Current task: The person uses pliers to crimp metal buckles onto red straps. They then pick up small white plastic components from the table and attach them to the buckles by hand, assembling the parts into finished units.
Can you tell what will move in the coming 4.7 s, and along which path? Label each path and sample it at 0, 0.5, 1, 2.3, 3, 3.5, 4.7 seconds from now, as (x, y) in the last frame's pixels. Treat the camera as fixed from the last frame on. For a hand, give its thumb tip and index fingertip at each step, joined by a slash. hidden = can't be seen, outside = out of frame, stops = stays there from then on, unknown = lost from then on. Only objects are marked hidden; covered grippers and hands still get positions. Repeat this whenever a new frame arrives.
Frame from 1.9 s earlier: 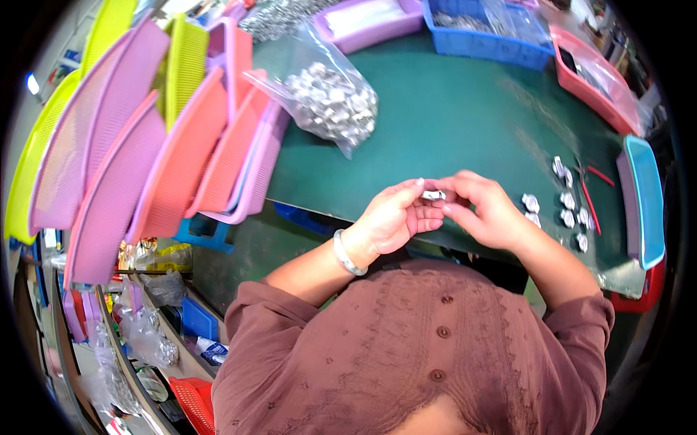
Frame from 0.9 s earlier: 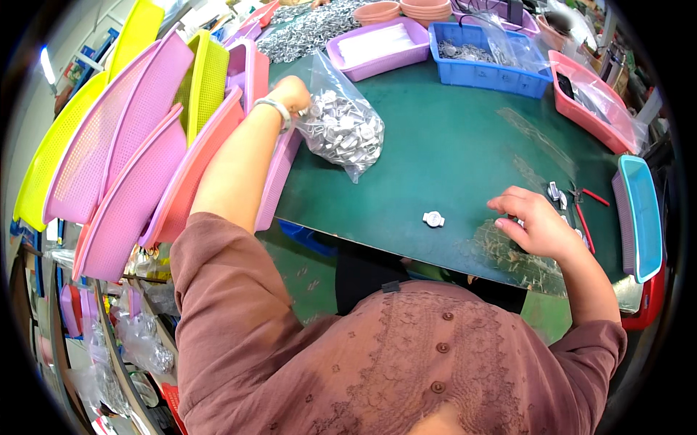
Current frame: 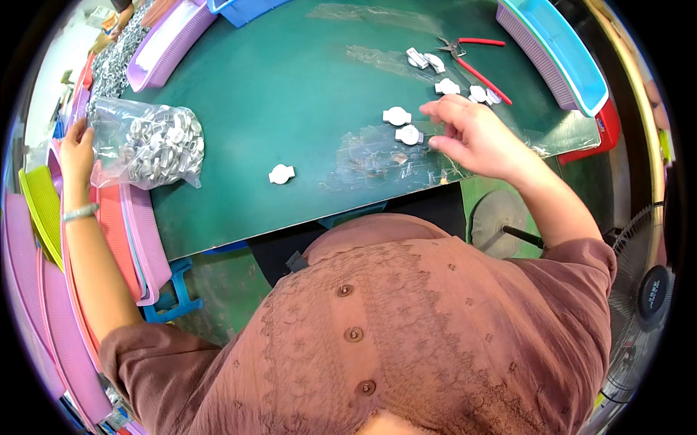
silver watch-shaped buckle: (416, 58) (416, 58) (416, 58) (419, 63) (413, 67) (403, 82) (370, 122)
silver watch-shaped buckle: (435, 63) (435, 63) (435, 63) (442, 63) (450, 59) (448, 74) (405, 119)
left hand: (86, 129)/(84, 118) (369, 135)/(378, 100) (396, 137)/(409, 111) (419, 77)/(414, 49) (410, 73)/(403, 60) (408, 89)/(412, 71) (359, 123)/(378, 103)
right hand: (438, 143)/(428, 115) (424, 153)/(427, 127) (410, 150)/(415, 131) (443, 77)/(445, 60) (455, 62)/(444, 57) (453, 78)/(437, 72) (389, 130)/(387, 121)

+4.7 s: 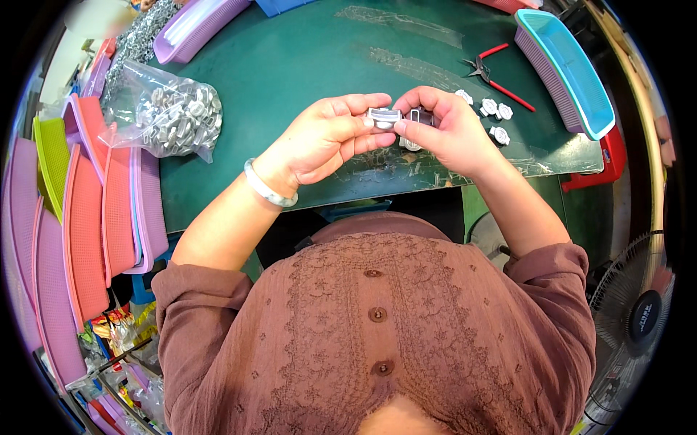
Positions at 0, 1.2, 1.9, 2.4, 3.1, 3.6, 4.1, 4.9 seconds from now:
silver watch-shaped buckle: (382, 117) (388, 116) (434, 155) (429, 136) (418, 110) (419, 109) (418, 105) hidden
silver watch-shaped buckle: (415, 116) (424, 121) (462, 140) (440, 126) (434, 106) (433, 105) (427, 99) hidden
left hand: (371, 117)/(391, 101) (375, 112)/(393, 96) (420, 126)/(437, 140) (433, 104)/(443, 114) (425, 98)/(435, 90) (427, 95)/(435, 91) (432, 90)/(438, 93) (453, 125)/(455, 107)
right hand: (399, 126)/(398, 119) (404, 131)/(402, 116) (451, 150)/(451, 137) (499, 133)/(510, 106) (494, 154)/(513, 107) (493, 153)/(513, 107) (493, 153)/(513, 107) (501, 150)/(515, 126)

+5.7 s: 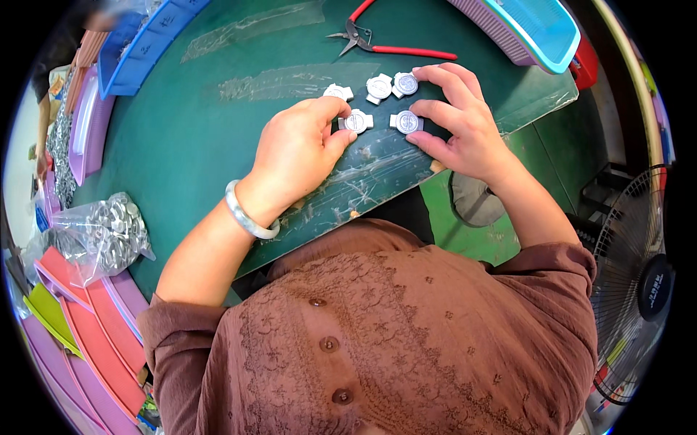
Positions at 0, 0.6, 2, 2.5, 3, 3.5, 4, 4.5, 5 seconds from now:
silver watch-shaped buckle: hidden hidden (219, 165) (221, 179) (223, 181) (217, 181) (237, 180) (277, 169) (295, 157)
silver watch-shaped buckle: hidden hidden (229, 151) (230, 162) (232, 169) (216, 166) (225, 159) (287, 151) (317, 131)
bunch of silver buckles: (377, 100) (377, 100) (374, 104) (374, 75) (385, 56) (351, 114) (356, 132) (385, 119) (411, 109)
left hand: (346, 136)/(343, 115) (329, 134)/(321, 94) (196, 134)/(231, 123) (195, 148)/(231, 135) (187, 153)/(225, 129) (188, 143)/(230, 114) (197, 147)/(240, 115) (276, 129)/(289, 109) (261, 106)/(322, 100)
right hand: (421, 135)/(421, 110) (396, 149)/(392, 69) (374, 109)/(365, 84) (369, 80)/(359, 59) (398, 13)/(351, 15) (347, 73)/(330, 77) (339, 91)/(341, 95) (400, 89)/(392, 77) (409, 74)/(408, 67)

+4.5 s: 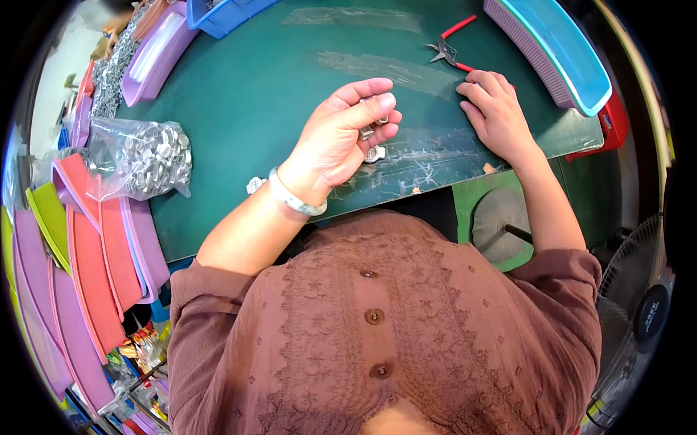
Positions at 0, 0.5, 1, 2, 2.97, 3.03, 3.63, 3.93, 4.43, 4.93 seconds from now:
silver watch-shaped buckle: (366, 130) (387, 124) (387, 121) (379, 123) (389, 127) (389, 127) (399, 127) (398, 122) (405, 120) (395, 130)
silver watch-shaped buckle: (380, 119) (410, 109) (406, 105) (401, 100) (409, 103) (409, 103) (415, 105) (415, 111) (418, 105) (415, 100)
bunch of silver buckles: (465, 115) (482, 115) (496, 114) (450, 109) (454, 113) (455, 113) (462, 120) (461, 133) (457, 144) (450, 152)
left hand: (380, 96)/(389, 87) (376, 73)/(420, 87) (365, 70)/(416, 83) (376, 117)/(404, 78) (390, 106)/(406, 74) (390, 108)/(406, 74) (394, 111)/(417, 77) (383, 92)/(418, 75) (399, 93)/(419, 88) (415, 105)/(422, 110)
right hand: (469, 102)/(465, 91) (478, 93)/(479, 86) (486, 83)/(486, 85) (424, 114)/(419, 104) (425, 115)/(423, 109) (427, 116)/(425, 108) (434, 120)/(431, 112) (431, 136)/(436, 117) (441, 113)/(428, 112) (436, 120)/(425, 119)

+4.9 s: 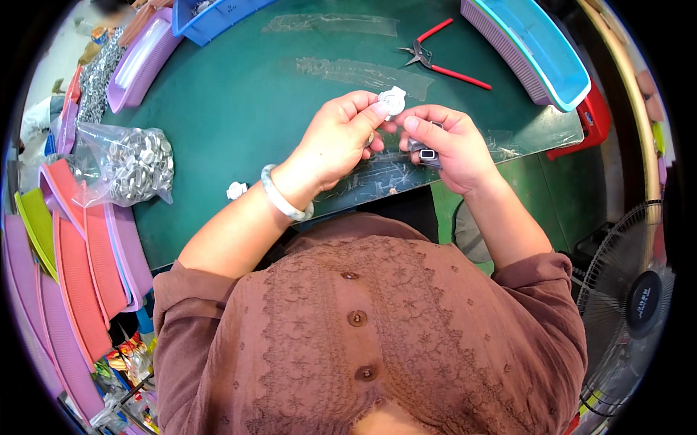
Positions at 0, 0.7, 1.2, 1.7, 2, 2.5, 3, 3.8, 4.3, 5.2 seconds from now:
silver watch-shaped buckle: (369, 131) (356, 145) (356, 143) (357, 142) (357, 141) (350, 141) (316, 159) hidden hidden hidden
silver watch-shaped buckle: (391, 102) (392, 117) (390, 118) (389, 118) (388, 118) (383, 119) (345, 134) (240, 160) stops
bunch of silver buckles: (425, 151) (429, 146) (428, 147) (428, 148) (425, 149) (422, 151) (393, 159) (388, 164) (381, 163) (312, 195)
left hand: (390, 107)/(397, 112) (377, 103)/(387, 120) (374, 104)/(385, 120) (374, 104)/(384, 119) (374, 103)/(385, 116) (369, 106)/(383, 112) (335, 127)/(350, 126) (241, 152)/(241, 140) (244, 202)/(238, 183) (250, 199)/(243, 185)
right hand: (410, 120)/(399, 120) (412, 114)/(405, 117) (411, 114)/(404, 117) (410, 114)/(404, 118) (409, 115)/(402, 119) (403, 119)/(397, 122) (371, 127)/(363, 131) (368, 129)/(358, 133) (361, 128)/(353, 134) (280, 177)/(287, 180)

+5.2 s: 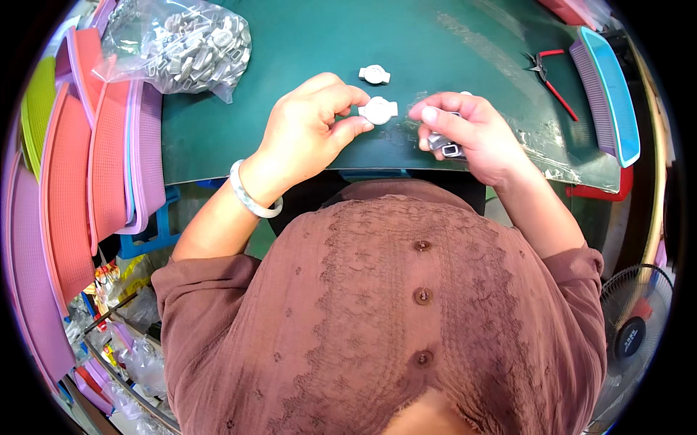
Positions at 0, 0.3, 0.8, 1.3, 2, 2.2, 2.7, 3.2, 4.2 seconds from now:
silver watch-shaped buckle: (378, 111) (389, 115) (388, 109) (387, 107) (396, 108) (401, 111) (402, 103) (401, 105) (396, 106)
bunch of silver buckles: (445, 145) (433, 143) (435, 139) (435, 127) (449, 113) (449, 111) (442, 127) (440, 131) (452, 113)
left hand: (364, 123)/(366, 104) (374, 125)/(377, 105) (381, 125)/(381, 103) (377, 122)/(378, 92) (379, 114)/(388, 62) (383, 116)/(393, 67) (385, 118)/(368, 42) (389, 120)/(375, 51) (378, 112)/(386, 93)
right hand: (422, 112)/(415, 119) (411, 108)/(401, 116) (411, 101)/(403, 108) (407, 106)/(395, 92) (422, 115)/(402, 84) (424, 115)/(402, 85) (418, 113)/(397, 89) (415, 115)/(396, 96) (417, 116)/(406, 95)

